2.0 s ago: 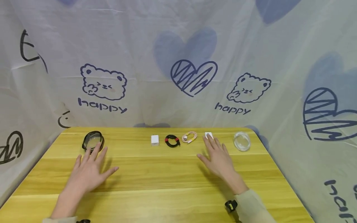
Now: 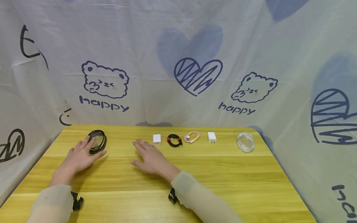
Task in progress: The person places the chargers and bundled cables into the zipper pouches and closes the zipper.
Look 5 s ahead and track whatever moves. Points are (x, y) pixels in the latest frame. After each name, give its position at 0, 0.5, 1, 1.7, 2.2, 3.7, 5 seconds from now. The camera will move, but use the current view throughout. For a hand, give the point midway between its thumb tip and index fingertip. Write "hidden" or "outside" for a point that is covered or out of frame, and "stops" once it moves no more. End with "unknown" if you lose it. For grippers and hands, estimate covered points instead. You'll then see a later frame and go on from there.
black zipper pouch with clear window: (97, 142) (102, 145) (107, 148) (114, 152) (118, 155) (149, 165) (151, 173)
right hand: (133, 148) (126, 147) (122, 148) (123, 150) (125, 153) (154, 161) (156, 168)

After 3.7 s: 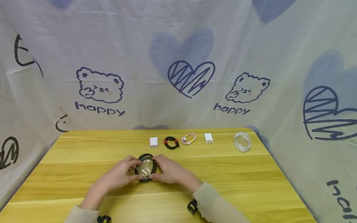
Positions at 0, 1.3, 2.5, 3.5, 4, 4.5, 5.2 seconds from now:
black zipper pouch with clear window: (146, 168) (147, 175) (147, 174) stops
left hand: (144, 167) (151, 171) (150, 169) stops
right hand: (151, 163) (153, 170) (165, 148) (172, 139) (170, 140) (169, 140) (169, 143)

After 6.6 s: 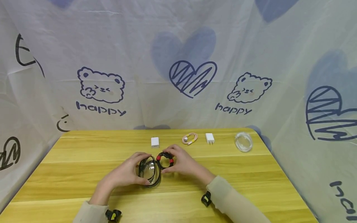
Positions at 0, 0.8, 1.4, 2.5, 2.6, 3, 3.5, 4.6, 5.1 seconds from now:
coiled black cable with red ties: (165, 160) (163, 164) (164, 163) (163, 166) (163, 166) (160, 168) (157, 168) (157, 171) (158, 173)
right hand: (162, 158) (160, 162) (161, 161) (159, 165) (159, 165) (157, 166) (155, 167) (157, 167) (157, 154)

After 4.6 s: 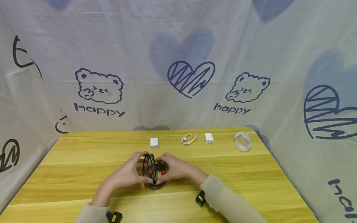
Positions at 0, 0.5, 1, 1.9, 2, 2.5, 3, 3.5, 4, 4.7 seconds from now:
white charger: (154, 142) (154, 142) (154, 142) (154, 143) (154, 142) (155, 146) (159, 149) (164, 148) (165, 151) (160, 164)
right hand: (156, 168) (156, 154) (156, 143) (156, 140) (156, 140) (157, 144) (160, 147) (165, 146) (167, 148) (162, 161)

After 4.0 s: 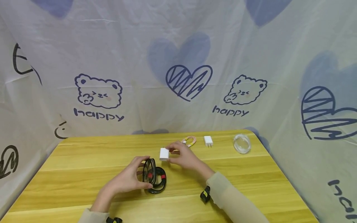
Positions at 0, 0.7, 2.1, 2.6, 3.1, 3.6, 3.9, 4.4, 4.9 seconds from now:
white charger: (164, 154) (159, 167) (155, 175) (156, 176) (156, 175) (156, 175) (157, 174) (160, 175) (159, 177)
left hand: (152, 167) (152, 167) (158, 169) (159, 172) (160, 173) (157, 173) (157, 174) (159, 176) (159, 177)
right hand: (166, 152) (161, 164) (164, 163) (161, 167) (162, 168) (162, 168) (163, 167) (164, 165) (164, 168)

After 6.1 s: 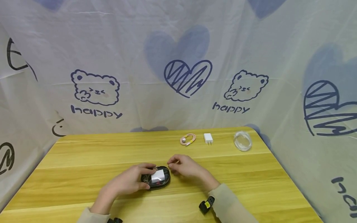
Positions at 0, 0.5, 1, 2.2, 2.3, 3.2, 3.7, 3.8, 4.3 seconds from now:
left hand: (153, 176) (154, 177) (154, 177) (155, 177) (155, 177) (158, 180) stops
right hand: (167, 163) (166, 165) (168, 168) (171, 169) (171, 169) (172, 170) (172, 169) (172, 169) (174, 171)

